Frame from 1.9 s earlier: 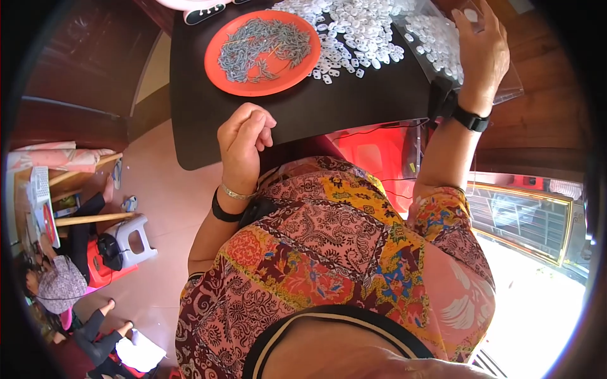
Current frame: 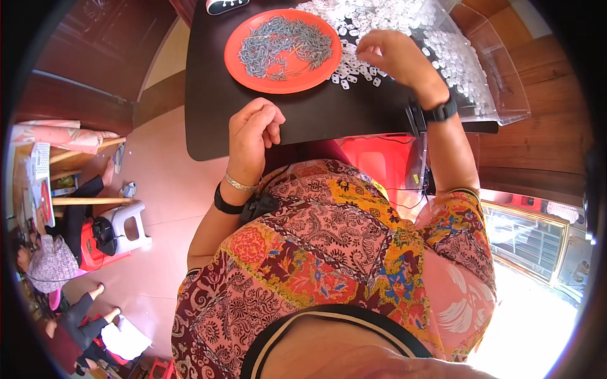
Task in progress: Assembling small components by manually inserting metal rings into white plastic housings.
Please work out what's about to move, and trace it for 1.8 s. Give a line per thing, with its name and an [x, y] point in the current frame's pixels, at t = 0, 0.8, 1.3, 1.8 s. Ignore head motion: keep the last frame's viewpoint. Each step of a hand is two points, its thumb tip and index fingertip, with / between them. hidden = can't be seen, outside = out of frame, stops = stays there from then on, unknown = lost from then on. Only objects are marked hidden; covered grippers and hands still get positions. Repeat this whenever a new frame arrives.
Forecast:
white plastic housing: hidden [301, 111] [287, 111] [277, 107]
left hand: [268, 107]/[279, 120] [293, 107]/[307, 116] [286, 112]/[292, 118] [275, 108]/[278, 115]
right hand: [363, 54]/[363, 51] [316, 115]/[311, 112] [301, 116]/[293, 106] [280, 67]/[275, 59]

